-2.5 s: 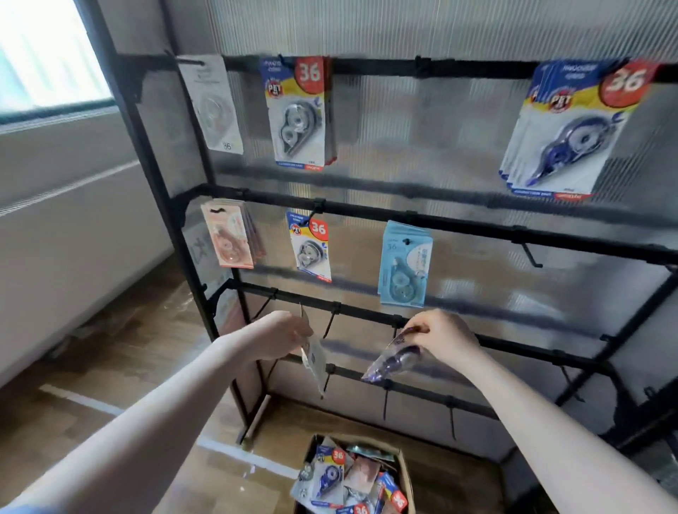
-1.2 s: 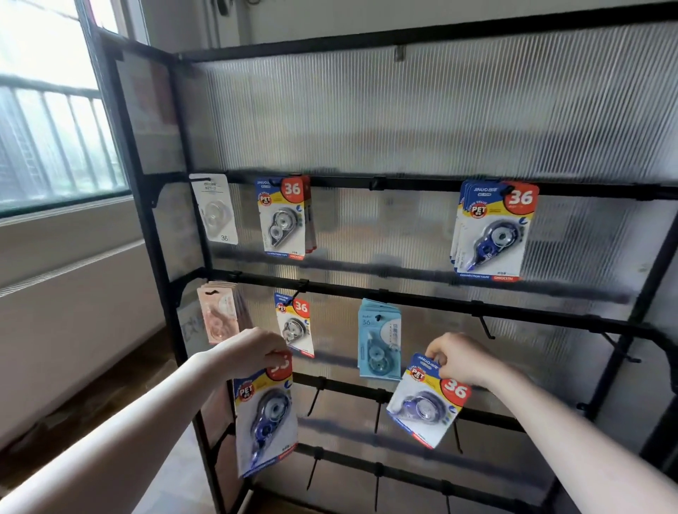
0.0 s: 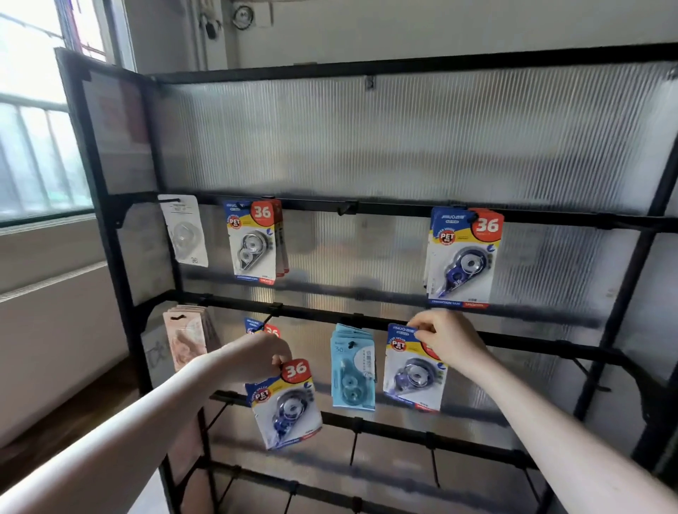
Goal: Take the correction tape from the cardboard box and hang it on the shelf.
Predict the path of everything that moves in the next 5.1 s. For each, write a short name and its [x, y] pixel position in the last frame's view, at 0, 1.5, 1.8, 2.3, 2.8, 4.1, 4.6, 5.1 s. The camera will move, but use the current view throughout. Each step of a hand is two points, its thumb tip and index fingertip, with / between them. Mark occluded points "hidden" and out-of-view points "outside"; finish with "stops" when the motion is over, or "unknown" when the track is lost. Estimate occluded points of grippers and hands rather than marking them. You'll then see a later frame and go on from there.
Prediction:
purple-blue correction tape pack: [414, 370] [346, 257] [341, 244] [343, 245] hidden hidden hidden hidden
blue correction tape pack: [285, 406] [264, 331] [265, 328] [287, 303] [335, 246] [338, 253] [347, 250] [344, 249]
left hand: [284, 366]/[287, 364] [267, 292]/[275, 292] [269, 291]/[277, 291] [287, 262]/[295, 261] [336, 203]/[344, 201] [333, 202]/[352, 191] [335, 208]/[345, 197] [333, 208]/[348, 203]
right hand: [416, 330]/[406, 326] [347, 201]/[337, 201] [350, 204]/[340, 202] [361, 204]/[359, 188] [395, 234]/[392, 229] [402, 290]/[401, 292] [400, 293]/[397, 294] [401, 295]/[399, 298]

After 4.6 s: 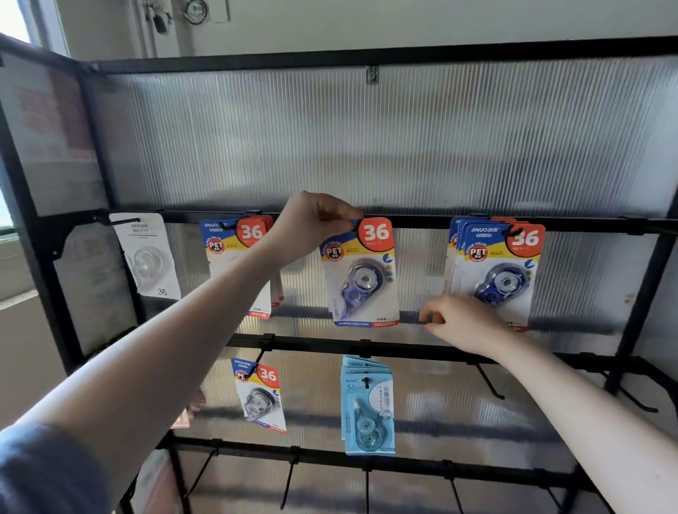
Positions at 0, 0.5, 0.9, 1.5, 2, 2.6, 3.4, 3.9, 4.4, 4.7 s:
left hand: [347, 224]/[359, 211] [341, 224]/[357, 217] [338, 228]/[354, 211] [306, 358]/[308, 334] outside/[281, 500] outside outside outside outside outside
right hand: [424, 320]/[418, 319] [425, 321]/[421, 324] [422, 333]/[417, 334] [422, 389]/[417, 389] outside outside outside outside outside outside

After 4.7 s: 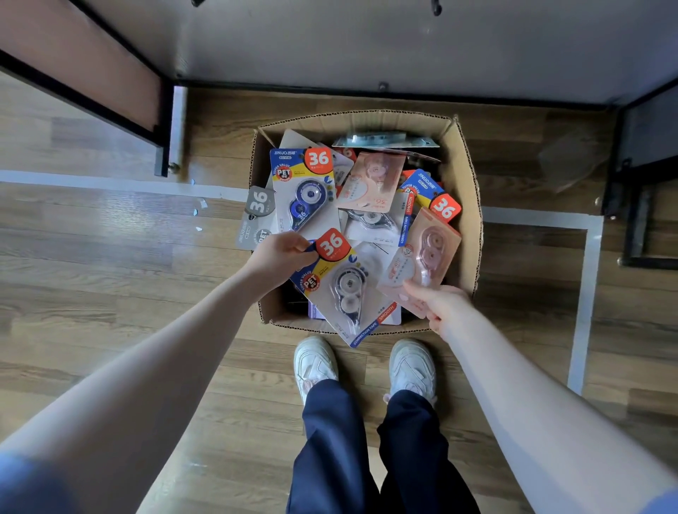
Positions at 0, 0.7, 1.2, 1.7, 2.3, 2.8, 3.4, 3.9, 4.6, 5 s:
gray correction tape pack: [343, 287] [249, 234] hidden hidden hidden hidden hidden hidden hidden hidden
pink correction tape pack: [421, 262] [497, 271] hidden hidden hidden hidden hidden hidden hidden hidden
left hand: [316, 254]/[312, 251] [228, 199]/[217, 198] unknown
right hand: [399, 284]/[412, 292] [534, 225]/[532, 246] unknown

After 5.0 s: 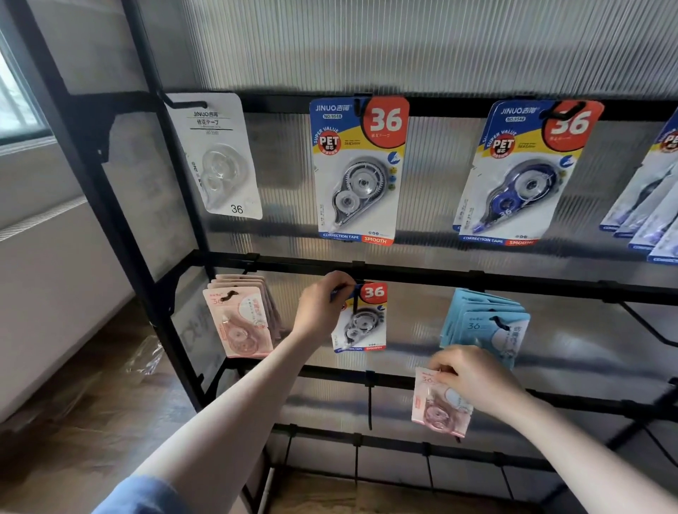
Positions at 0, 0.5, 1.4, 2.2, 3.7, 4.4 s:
pink correction tape pack: [442, 404] [426, 398] [397, 417] [263, 375] [235, 330] [242, 321]
left hand: [347, 285]/[353, 282] [337, 288]/[336, 275] [303, 331]/[304, 323] [182, 372]/[186, 363] [188, 346]/[196, 338] [189, 349]/[198, 341]
right hand: [432, 369]/[427, 369] [418, 365]/[414, 368] [389, 378]/[387, 379] [251, 335]/[254, 337] [235, 288]/[219, 285] [247, 280]/[233, 276]

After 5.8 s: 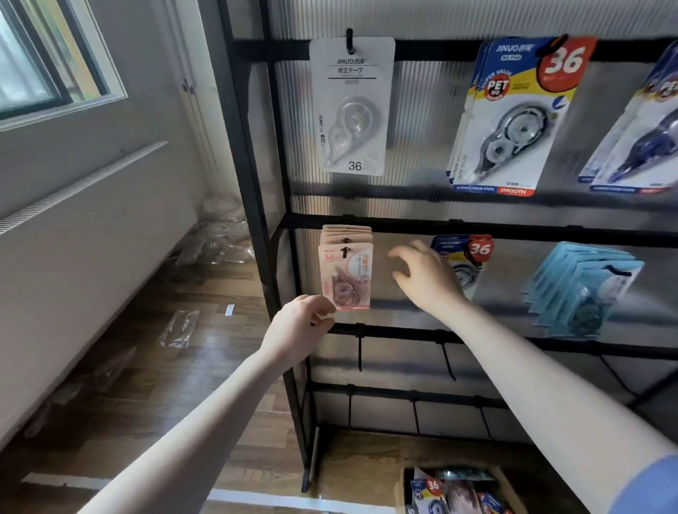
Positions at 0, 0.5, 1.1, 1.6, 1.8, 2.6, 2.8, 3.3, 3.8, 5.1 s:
blue correction tape pack: [429, 498] [429, 498] [429, 498] [429, 498] [429, 498] outside outside outside outside [463, 444]
pink correction tape pack: [462, 498] [462, 498] [462, 498] [462, 498] [462, 498] [464, 503] [466, 504] [479, 511] [493, 513] [517, 428]
left hand: [329, 316]/[334, 309] [474, 387]/[470, 378] [468, 489]/[458, 478] outside outside/[418, 511] outside/[404, 484] outside/[407, 484] [428, 500]/[425, 482] [444, 493]/[443, 492] [452, 418]/[445, 419]
right hand: [397, 267]/[390, 248] [567, 378]/[548, 366] [563, 498]/[556, 494] outside outside outside outside outside outside/[507, 509] [512, 406]/[509, 409]

